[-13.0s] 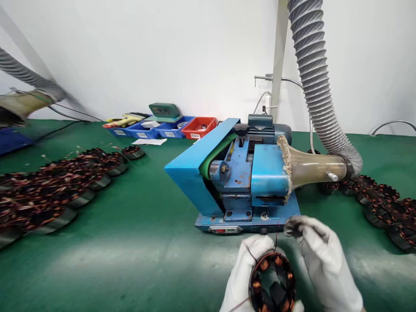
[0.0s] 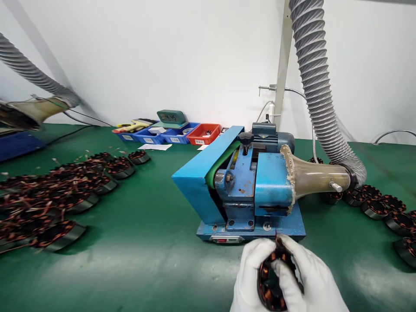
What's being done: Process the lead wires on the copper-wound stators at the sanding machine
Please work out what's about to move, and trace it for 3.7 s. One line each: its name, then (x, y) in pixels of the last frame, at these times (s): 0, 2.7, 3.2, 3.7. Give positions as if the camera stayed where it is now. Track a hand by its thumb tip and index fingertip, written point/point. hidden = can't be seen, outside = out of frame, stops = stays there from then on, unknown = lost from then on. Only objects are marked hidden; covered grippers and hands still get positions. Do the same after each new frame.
copper-wound stator: (280, 279) outside (274, 300) (270, 233)
right hand: (284, 262)/(277, 238) (296, 295)/outside (291, 261)/(283, 255) (274, 219)/(264, 215)

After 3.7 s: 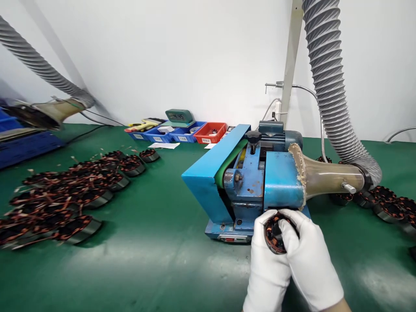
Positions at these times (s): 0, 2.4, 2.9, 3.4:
copper-wound stator: (280, 233) outside (297, 311) (296, 290)
right hand: (284, 219)/(273, 214) outside/(320, 300) (343, 260)/(331, 249) (313, 252)/(308, 235)

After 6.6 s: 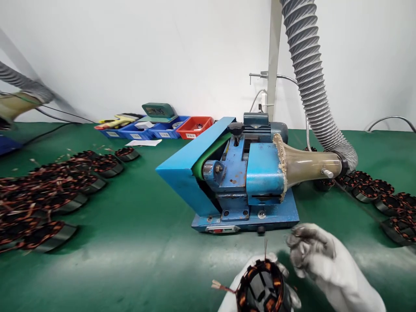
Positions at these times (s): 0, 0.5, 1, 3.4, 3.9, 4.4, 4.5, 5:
copper-wound stator: (262, 289) (266, 279) (270, 268) hidden (276, 283) (267, 260) (267, 241) (269, 222)
right hand: (308, 267)/(295, 245) (305, 242)/(300, 231) (282, 241)/(279, 226) (302, 253)/(294, 232) (293, 231)/(290, 227) (281, 226)/(277, 218) (268, 231)/(264, 219) (272, 211)/(266, 209)

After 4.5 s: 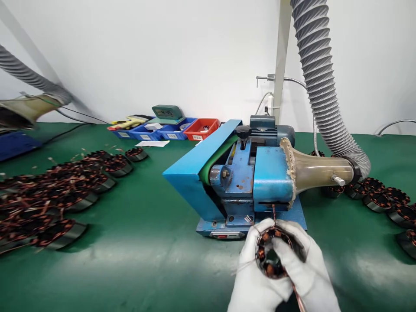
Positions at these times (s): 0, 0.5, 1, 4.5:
copper-wound stator: (276, 252) (277, 231) (272, 249) hidden
left hand: (268, 223)/(272, 229) (271, 215)/(272, 214) (266, 221)/(270, 228) unknown
right hand: (276, 241)/(272, 228) (280, 220)/(273, 216) (275, 236)/(267, 229) (292, 258)/(289, 257)

